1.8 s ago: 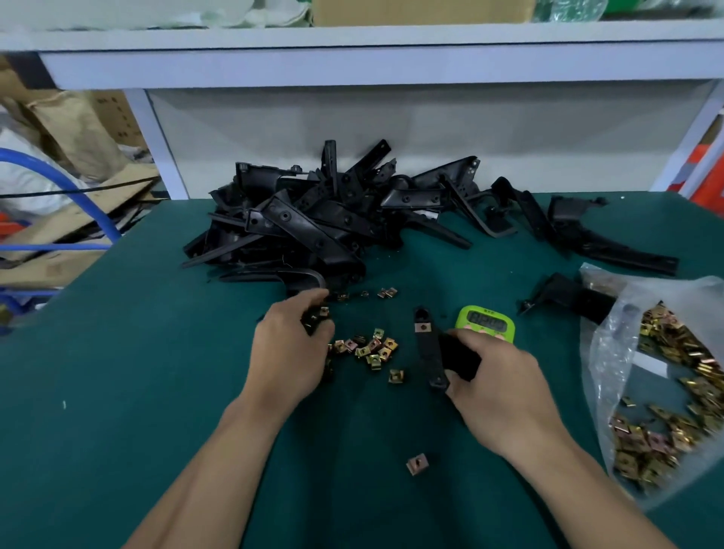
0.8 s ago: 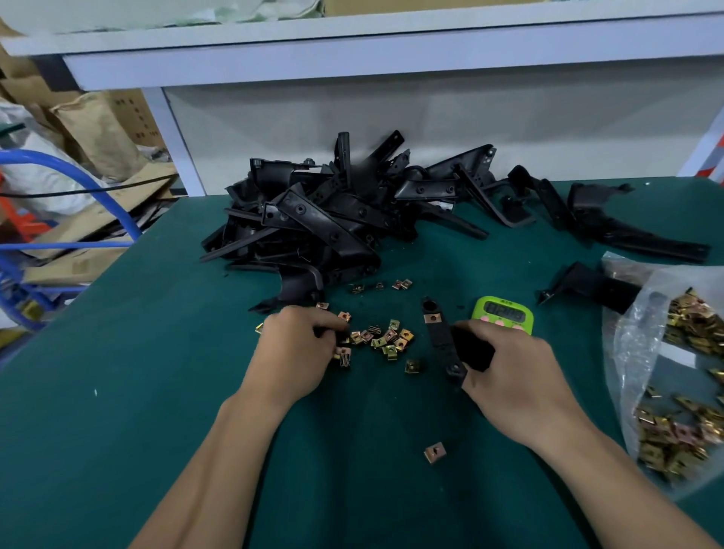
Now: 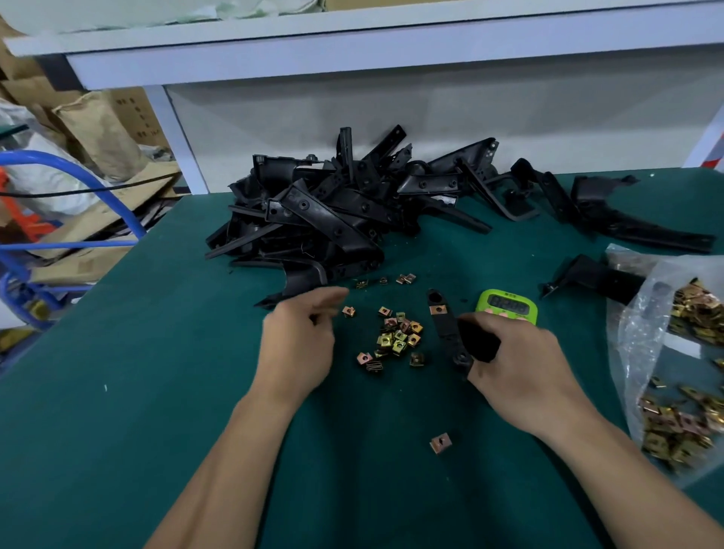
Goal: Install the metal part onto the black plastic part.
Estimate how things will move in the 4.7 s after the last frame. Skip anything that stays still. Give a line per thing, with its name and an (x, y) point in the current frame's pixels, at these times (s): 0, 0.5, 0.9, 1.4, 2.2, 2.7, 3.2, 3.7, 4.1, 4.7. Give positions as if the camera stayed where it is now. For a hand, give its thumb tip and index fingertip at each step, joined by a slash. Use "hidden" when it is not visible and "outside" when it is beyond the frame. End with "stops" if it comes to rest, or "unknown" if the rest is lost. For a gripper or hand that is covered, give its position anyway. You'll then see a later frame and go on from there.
black plastic bracket: (464, 337) (463, 337) (462, 336) (459, 337) (466, 327) (481, 329) (501, 342) (477, 351) (587, 409) (587, 409)
left hand: (319, 317)/(348, 291) (321, 319)/(320, 289) (336, 323)/(328, 285) (316, 321)/(305, 286) (409, 296)/(414, 263) (402, 313)/(427, 313) (368, 320)/(396, 295) (385, 324)/(391, 308) (402, 326)/(399, 321) (371, 330)/(380, 324)
right hand: (458, 353)/(448, 325) (456, 354)/(449, 328) (459, 355)/(449, 325) (460, 356)/(449, 323) (455, 353)/(446, 325) (456, 349)/(454, 322) (493, 353)/(497, 336) (483, 347)/(495, 323) (462, 338)/(453, 301) (409, 356)/(408, 352)

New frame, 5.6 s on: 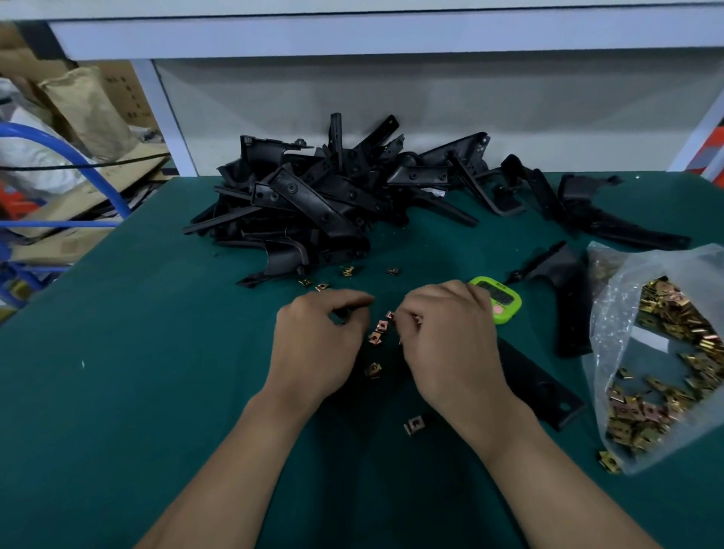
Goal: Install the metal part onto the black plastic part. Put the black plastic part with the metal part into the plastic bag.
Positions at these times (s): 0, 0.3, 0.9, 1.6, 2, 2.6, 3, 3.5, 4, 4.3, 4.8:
black plastic bracket: (529, 377) (529, 377) (529, 377) (470, 320) (457, 324) (458, 317) (455, 321) (450, 321) (469, 303) (469, 302) outside
small brass clip nut: hidden (402, 308) (402, 298) (370, 294) (404, 310) (418, 332) (418, 345) (427, 352) (433, 329) (424, 321) hidden
left hand: (360, 310)/(376, 296) (404, 319)/(409, 295) (397, 299)/(398, 285) (370, 295)/(377, 303) (403, 314)/(402, 292) (417, 339)/(423, 317) (419, 350)/(422, 311) (421, 355)/(431, 314) (447, 337)/(439, 348) (437, 331)/(421, 347) (489, 242)/(506, 240)
right hand: (403, 312)/(399, 332) (418, 300)/(404, 306) (412, 303)/(404, 305) (471, 334)/(468, 292) (467, 340)/(464, 308) (446, 334)/(458, 306) (443, 337)/(448, 303) (448, 340)/(458, 330) (460, 327)/(474, 315) (448, 328)/(473, 316) (532, 351)/(516, 326)

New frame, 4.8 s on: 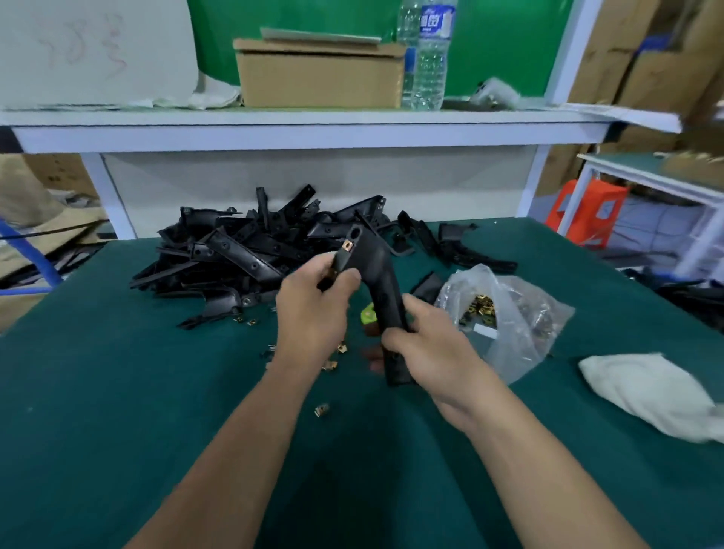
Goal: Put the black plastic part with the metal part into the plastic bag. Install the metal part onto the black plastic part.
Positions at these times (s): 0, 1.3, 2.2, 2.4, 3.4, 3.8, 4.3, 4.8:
black plastic bracket: hidden hidden hidden hidden (391, 297) (338, 296) (354, 314) (360, 326)
left hand: (353, 272)/(361, 270) (720, 316)/outside (317, 268)/(323, 262) (279, 321)/(274, 307) (329, 322)/(325, 309) (312, 323)/(287, 288) (305, 312)/(311, 299) (307, 347)/(312, 341)
right hand: (383, 336)/(368, 320) (696, 329)/(675, 321) (333, 286)/(335, 287) (309, 277)/(307, 259) (358, 321)/(367, 307) (362, 294)/(378, 274) (371, 335)/(359, 303) (369, 345)/(364, 315)

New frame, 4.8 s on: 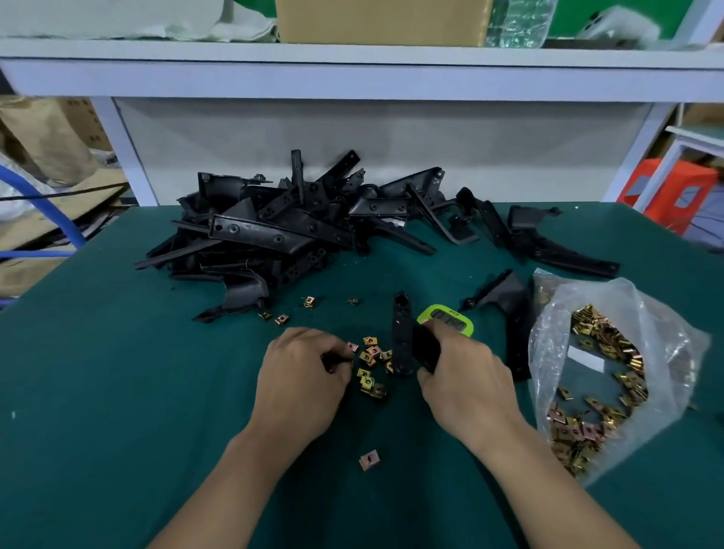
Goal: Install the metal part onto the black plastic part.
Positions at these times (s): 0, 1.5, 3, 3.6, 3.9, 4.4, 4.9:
black plastic bracket: (414, 340) (407, 342) (399, 377) (442, 387) stops
handful of brass clip nuts: hidden hidden (571, 431) (558, 389) (549, 399) (545, 401) (576, 384)
left hand: (344, 361)/(352, 354) (349, 357)/(354, 365) (365, 377)/(373, 357) (391, 396)/(397, 344) (391, 399)/(400, 343) (391, 404)/(403, 351) (398, 406)/(402, 349)
right hand: (423, 365)/(419, 324) (405, 362)/(417, 355) (422, 401)/(427, 362) (579, 406)/(583, 408) (554, 420)/(557, 404) (557, 406)/(551, 412) (559, 386)/(545, 383)

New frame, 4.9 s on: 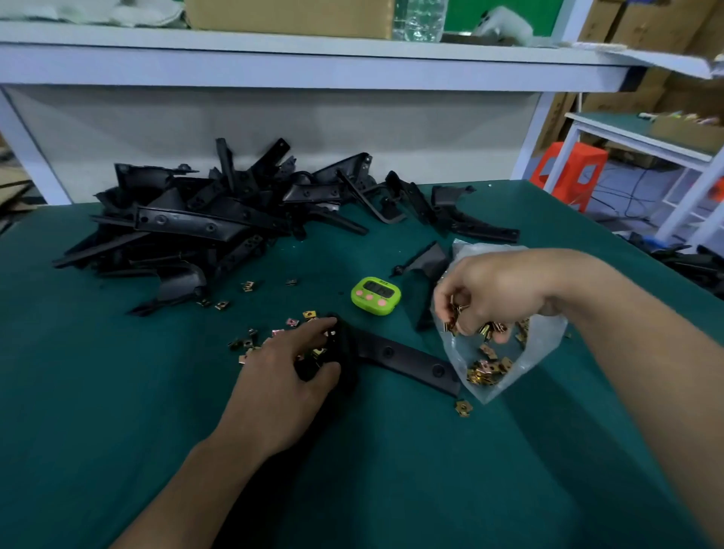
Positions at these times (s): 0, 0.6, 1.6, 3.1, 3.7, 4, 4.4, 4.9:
handful of brass clip nuts: (473, 323) (279, 324) (270, 329) stops
small brass clip nut: hidden hidden (297, 307) (310, 337) stops
left hand: (335, 364)/(334, 314) (274, 339)/(272, 302) (295, 326)/(299, 291) (305, 342)/(308, 333) (307, 343)/(310, 338) (306, 342)/(309, 338) (311, 339)/(310, 329) (318, 355)/(311, 334)
right hand: (462, 328)/(451, 326) (285, 314)/(272, 313) (308, 312)/(308, 291) (313, 334)/(307, 326) (310, 351)/(309, 335) (308, 346)/(308, 339) (310, 343)/(312, 337) (312, 346)/(315, 339)

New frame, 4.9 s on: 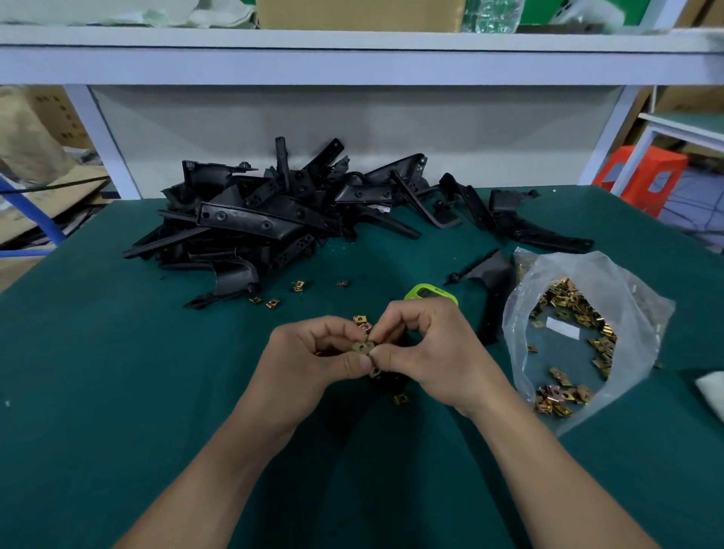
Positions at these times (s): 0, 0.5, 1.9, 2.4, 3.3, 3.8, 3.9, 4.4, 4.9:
black plastic bracket: (501, 382) (501, 382) (501, 382) (501, 382) (501, 382) (501, 382) (501, 382) (501, 382) (403, 351)
small brass clip nut: (363, 348) (366, 341) (370, 365) (377, 367) (372, 352) hidden hidden hidden hidden
left hand: (376, 367)/(368, 343) (375, 355)/(365, 331) (376, 377)/(342, 400) (382, 372)/(367, 377) (369, 347)/(350, 379) (335, 342)/(330, 347) (326, 349)/(334, 333) (353, 357)/(354, 338) (346, 365)/(355, 353)
right hand: (368, 355)/(372, 348) (373, 345)/(372, 338) (368, 390)/(375, 374) (379, 382)/(394, 370) (367, 360)/(377, 362) (381, 395)/(392, 382) (400, 383)/(400, 381) (376, 372)/(372, 377) (428, 360)/(400, 315)

